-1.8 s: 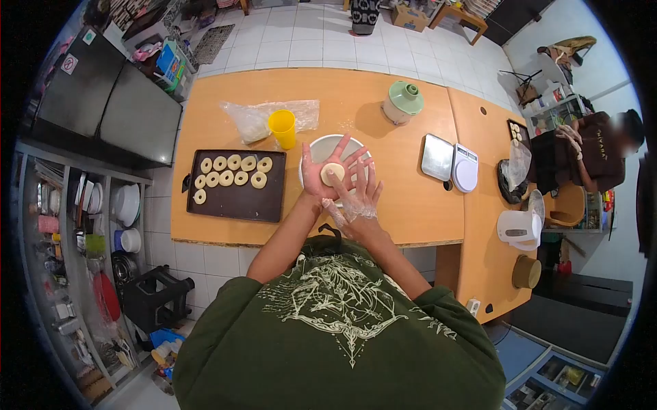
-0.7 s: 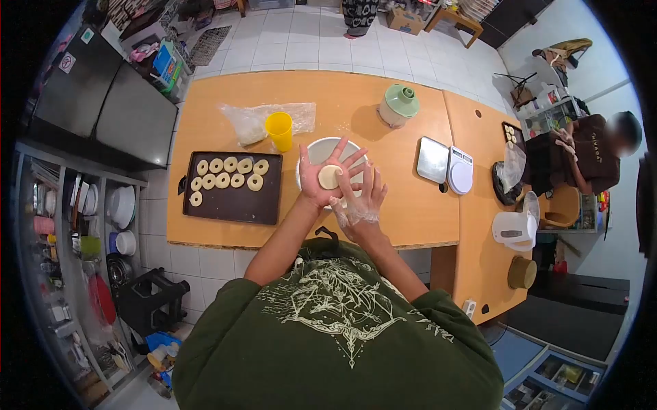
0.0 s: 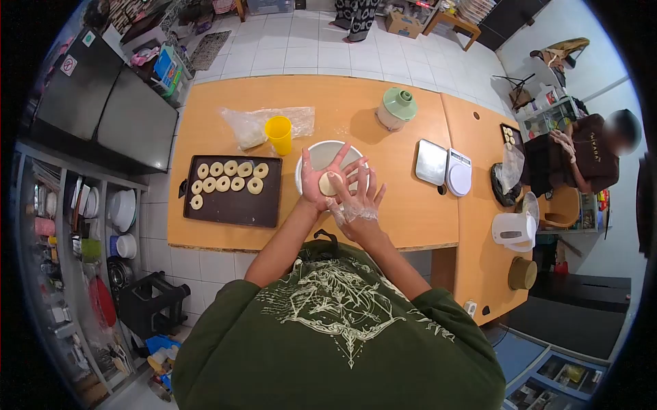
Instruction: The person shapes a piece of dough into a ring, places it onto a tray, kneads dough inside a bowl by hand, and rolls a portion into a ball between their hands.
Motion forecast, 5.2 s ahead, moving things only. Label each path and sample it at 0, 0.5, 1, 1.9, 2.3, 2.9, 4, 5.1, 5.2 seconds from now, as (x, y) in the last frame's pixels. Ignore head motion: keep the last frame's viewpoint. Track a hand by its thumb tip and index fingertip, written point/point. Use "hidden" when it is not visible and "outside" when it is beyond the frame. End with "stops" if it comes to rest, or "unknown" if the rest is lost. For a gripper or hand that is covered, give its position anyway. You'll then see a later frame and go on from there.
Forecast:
right hand: (332, 200)/(336, 174) (325, 202)/(330, 175) (317, 209)/(322, 181) (327, 204)/(331, 178) (335, 199)/(340, 173) (324, 200)/(329, 175) (331, 212)/(335, 184) (333, 199)/(338, 175) (330, 204)/(335, 178)

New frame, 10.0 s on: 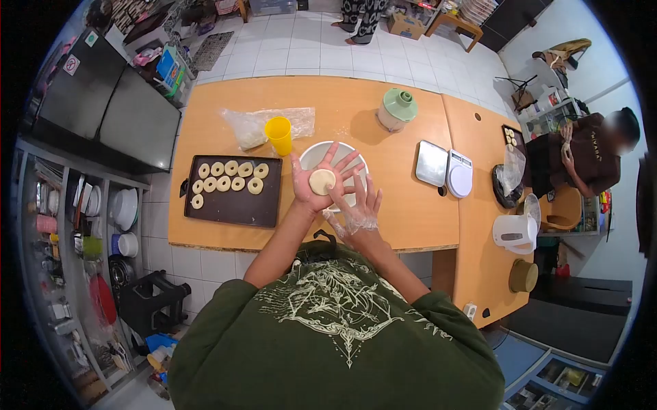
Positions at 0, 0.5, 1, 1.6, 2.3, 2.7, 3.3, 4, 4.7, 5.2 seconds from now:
right hand: (329, 212)/(331, 186) (328, 203)/(337, 174) (320, 204)/(330, 174) (315, 207)/(321, 178) (324, 216)/(326, 187) (326, 211)/(336, 178) (318, 205)/(329, 173) (313, 219)/(318, 187) (326, 214)/(331, 188) (325, 208)/(332, 177)

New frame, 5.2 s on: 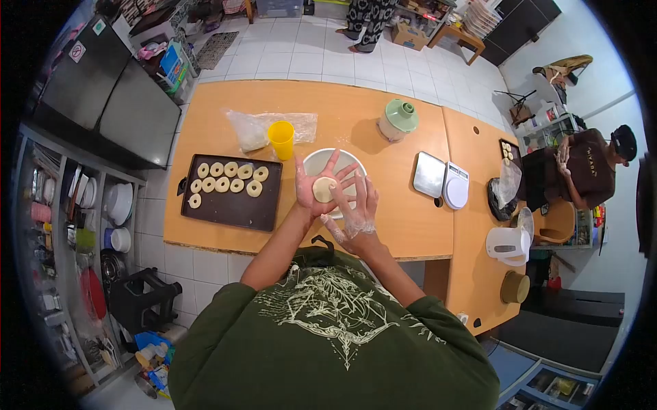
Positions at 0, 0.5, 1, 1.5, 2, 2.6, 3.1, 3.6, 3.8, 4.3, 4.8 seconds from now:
right hand: (326, 215)/(335, 184) (326, 214)/(332, 190) (323, 221)/(333, 192) (321, 217)/(336, 191) (321, 212)/(332, 190) (319, 213)/(331, 189) (318, 216)/(332, 188) (328, 209)/(337, 192) (328, 213)/(338, 194) (331, 214)/(335, 196) (340, 203)/(336, 190)

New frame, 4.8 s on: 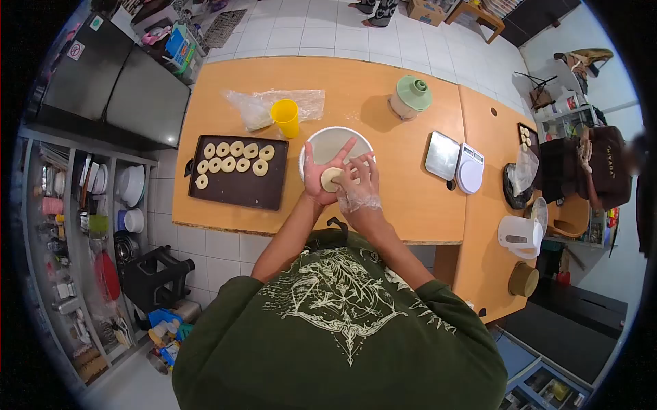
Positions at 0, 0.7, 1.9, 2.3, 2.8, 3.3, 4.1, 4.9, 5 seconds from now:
round piece of pale dough: (333, 179) (344, 170) (340, 171) (343, 174) (344, 173) (340, 175) stops
left hand: (305, 141)/(357, 137) (331, 148)/(353, 159) (336, 167)/(344, 164) (336, 167)/(344, 164) (338, 165)/(342, 166) (336, 165)/(339, 169) (332, 166)/(330, 156) stops
right hand: (342, 187)/(338, 173) (348, 169)/(351, 167) (349, 166)/(345, 165) (355, 163)/(347, 162) (356, 162)/(351, 161) (352, 164)/(350, 164) (347, 167)/(342, 165) (349, 166)/(346, 164) (346, 169)/(340, 167)

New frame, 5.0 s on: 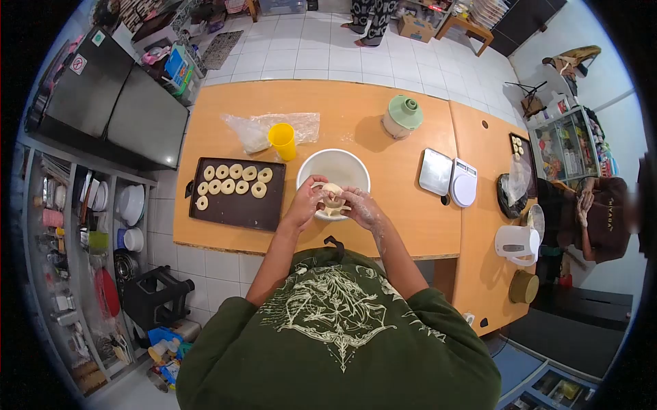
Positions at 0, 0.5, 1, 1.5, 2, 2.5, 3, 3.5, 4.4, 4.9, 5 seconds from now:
left hand: (326, 188)/(327, 179) (310, 170)/(343, 172) (292, 165)/(346, 161) (291, 165)/(341, 155) (340, 179)/(344, 180) (338, 181)/(340, 183) (330, 178)/(333, 178) (335, 183)/(335, 181) (332, 183)/(329, 174) (333, 182)/(334, 180) (331, 181)/(332, 179)
right hand: (341, 190)/(335, 187) (336, 189)/(339, 183) (331, 211)/(335, 188) (346, 193)/(352, 188) (349, 185)/(352, 183) (355, 182)/(354, 177) (353, 180)/(349, 176) (347, 183)/(343, 183) stops

